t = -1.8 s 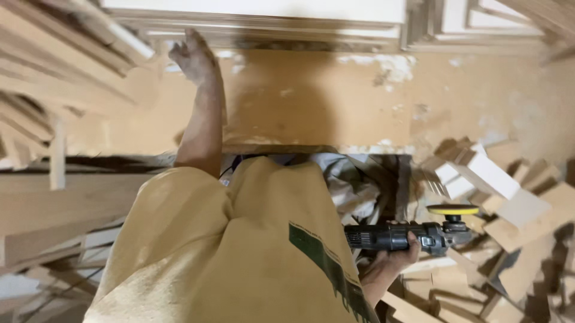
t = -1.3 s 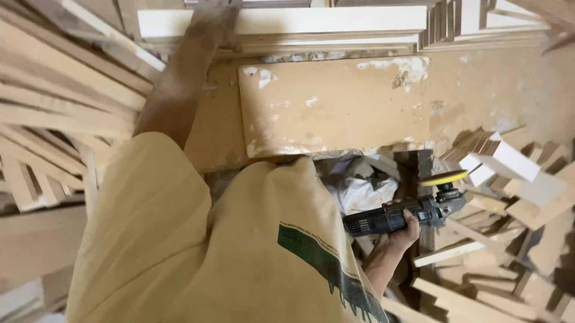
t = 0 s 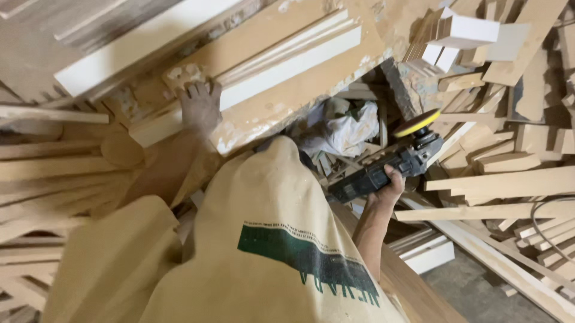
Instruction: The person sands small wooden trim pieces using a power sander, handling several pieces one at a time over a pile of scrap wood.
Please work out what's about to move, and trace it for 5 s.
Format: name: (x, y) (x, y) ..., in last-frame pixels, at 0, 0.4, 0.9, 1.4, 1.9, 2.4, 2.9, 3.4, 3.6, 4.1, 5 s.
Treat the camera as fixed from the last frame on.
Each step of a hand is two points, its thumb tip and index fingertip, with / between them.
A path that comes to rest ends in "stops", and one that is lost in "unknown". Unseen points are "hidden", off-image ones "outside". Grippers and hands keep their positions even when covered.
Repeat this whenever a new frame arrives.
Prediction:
black power sander with yellow disc: (391, 168) (389, 162) (383, 158) (383, 146) (372, 131) (365, 130) (364, 129) (370, 129) (373, 133) (392, 132) (395, 62)
bundle of long white-faced wood strips: (252, 79) (249, 86) (255, 91) (261, 90) (264, 87) (258, 89) (256, 89) (260, 88) (259, 89) (252, 95) (245, 102)
left hand: (218, 110)/(212, 81) (233, 120)/(222, 85) (239, 122)/(222, 92) (195, 120)/(164, 110) (172, 139)/(157, 133) (174, 145)/(161, 140) (173, 143)/(157, 137) (179, 140)/(157, 146) (234, 124)/(200, 99) (255, 115)/(237, 85) (257, 111)/(237, 99)
right hand: (385, 165)/(390, 155) (384, 160)/(386, 147) (378, 157)/(382, 145) (382, 146)/(375, 138) (368, 134)/(363, 119) (362, 131)/(357, 117) (361, 130)/(356, 116) (367, 132)/(359, 122) (369, 134)/(361, 128) (387, 130)/(391, 127) (381, 82)/(393, 68)

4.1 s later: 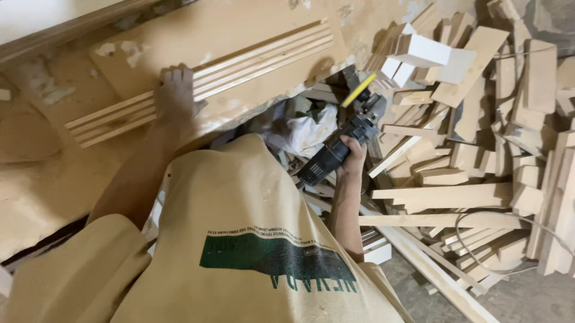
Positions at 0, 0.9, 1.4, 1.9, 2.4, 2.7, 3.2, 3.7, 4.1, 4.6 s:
black power sander with yellow disc: (346, 141) (355, 70) (349, 58) (280, 83) (271, 95) (335, 77) (316, 82) (265, 90) (363, 50) (343, 69)
bundle of long white-faced wood strips: (205, 83) (197, 87) (196, 90) (200, 87) (203, 84) (203, 84) (201, 86) (202, 87) (201, 84) (250, 65)
left hand: (205, 105)/(186, 69) (208, 102)/(184, 85) (208, 105)/(187, 88) (205, 104)/(187, 84) (198, 106)/(189, 80) (204, 104)/(189, 80) (208, 102)/(185, 83) (211, 103)/(185, 84) (215, 100)/(184, 83) (244, 86)/(227, 50)
right hand: (342, 138)/(346, 135) (341, 88)/(353, 75) (335, 77)/(347, 64) (276, 104)/(279, 84) (282, 110)/(275, 72) (326, 98)/(335, 84) (310, 108)/(318, 82) (268, 109)/(268, 88) (348, 68)/(361, 58) (335, 84)/(342, 76)

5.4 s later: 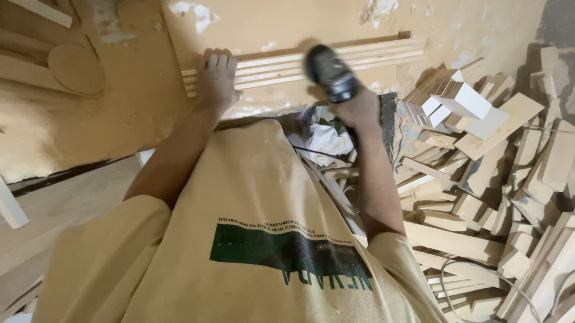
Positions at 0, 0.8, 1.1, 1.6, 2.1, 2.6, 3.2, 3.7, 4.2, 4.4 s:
black power sander with yellow disc: (341, 88) (314, 105) (347, 104) (319, 106) (276, 92) (288, 111) (292, 91) (317, 102) (238, 109) (248, 103)
left hand: (242, 93)/(230, 56) (242, 91)/(228, 54) (242, 90)/(229, 62) (204, 97)/(192, 64) (205, 96)/(195, 63) (204, 96)/(195, 62) (207, 96)/(193, 61) (209, 94)/(187, 57) (202, 95)/(195, 58) (209, 99)/(195, 59)
right hand: (311, 92)/(336, 86) (304, 126)/(319, 93) (332, 123)/(345, 102) (312, 125)/(323, 110) (257, 111)/(284, 87) (283, 132)/(301, 112) (290, 114)/(295, 87) (303, 119)/(321, 109) (247, 132)/(252, 108) (249, 125)/(261, 97)

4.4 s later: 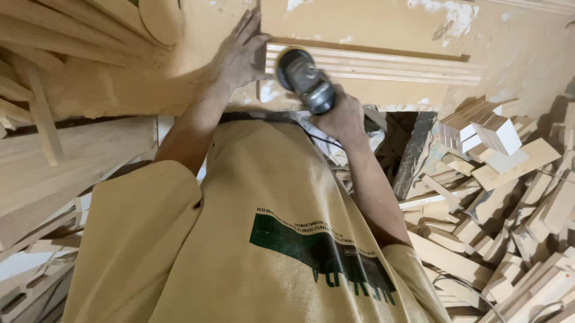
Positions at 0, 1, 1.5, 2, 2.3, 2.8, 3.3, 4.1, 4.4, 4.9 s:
black power sander with yellow disc: (316, 94) (333, 108) (388, 129) (399, 185) (394, 187) (412, 179) (404, 178) (399, 174) (405, 165) (392, 110)
bundle of long white-faced wood strips: (373, 66) (371, 65) (383, 67) (379, 60) (355, 78) (328, 72) (326, 64) (322, 38) (328, 43) (305, 61)
left hand: (273, 81)/(270, 38) (271, 81)/(269, 36) (283, 80)/(266, 23) (382, 77)/(397, 44) (355, 101)/(363, 69) (335, 83)/(328, 57) (320, 93)/(334, 68) (319, 56)/(335, 22) (319, 61)/(327, 25) (302, 83)/(306, 42)
right hand: (312, 116)/(329, 91) (331, 128)/(343, 107) (372, 138)/(381, 135) (389, 185)/(391, 184) (387, 186)/(388, 188) (402, 176)/(404, 177) (393, 177)/(395, 178) (386, 173)/(390, 173) (389, 163)/(396, 164) (375, 125)/(390, 118)

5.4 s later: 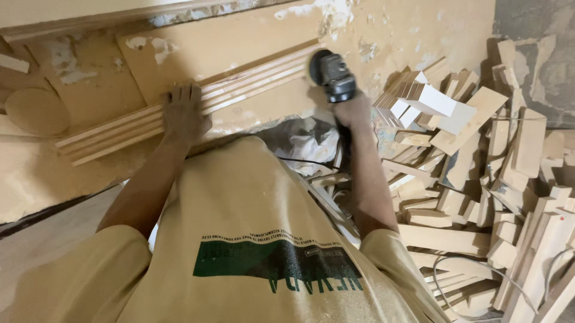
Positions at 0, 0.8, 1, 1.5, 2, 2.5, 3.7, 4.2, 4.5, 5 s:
black power sander with yellow disc: (340, 90) (315, 106) (349, 95) (258, 111) (269, 119) (332, 92) (327, 103) (252, 117) (289, 103) (306, 113)
bundle of long white-faced wood strips: (194, 100) (197, 102) (198, 103) (202, 98) (204, 98) (199, 100) (270, 81) stops
left hand: (207, 118)/(195, 88) (208, 116)/(197, 94) (209, 119)/(196, 95) (207, 116)/(196, 83) (205, 115)/(198, 85) (210, 116)/(195, 94) (215, 123)/(179, 86) (198, 127)/(181, 94) (200, 122)/(181, 91) (198, 122)/(181, 95)
right hand: (326, 104)/(339, 93) (307, 123)/(320, 106) (335, 110)/(347, 101) (255, 129)/(260, 89) (273, 139)/(277, 105) (312, 110)/(326, 94) (312, 119)/(330, 108) (257, 139)/(253, 102) (258, 111)/(284, 102) (297, 133)/(310, 120)

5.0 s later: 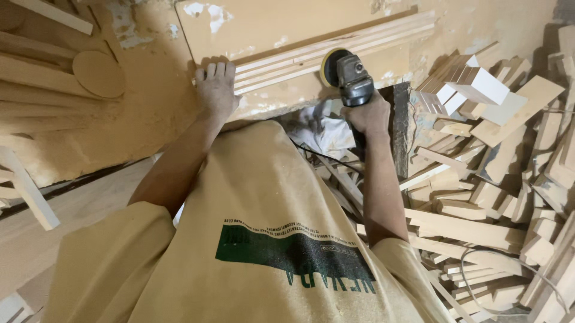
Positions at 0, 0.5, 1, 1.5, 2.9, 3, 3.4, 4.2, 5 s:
black power sander with yellow disc: (356, 91) (361, 72) (345, 95) (265, 109) (268, 119) (302, 109) (243, 104) (390, 149) (393, 165)
left hand: (241, 96)/(228, 67) (242, 96)/(228, 67) (221, 105)/(199, 67) (220, 109)/(201, 68) (220, 106)/(200, 70) (220, 108)/(201, 71) (217, 105)/(201, 70) (301, 80)/(295, 39) unknown
right hand: (345, 110)/(359, 99) (333, 81)/(353, 72) (332, 111)/(345, 102) (262, 126)/(273, 93) (272, 136)/(274, 111) (292, 126)/(306, 105) (253, 125)/(254, 93) (385, 151)/(381, 147) (391, 163)/(392, 161)

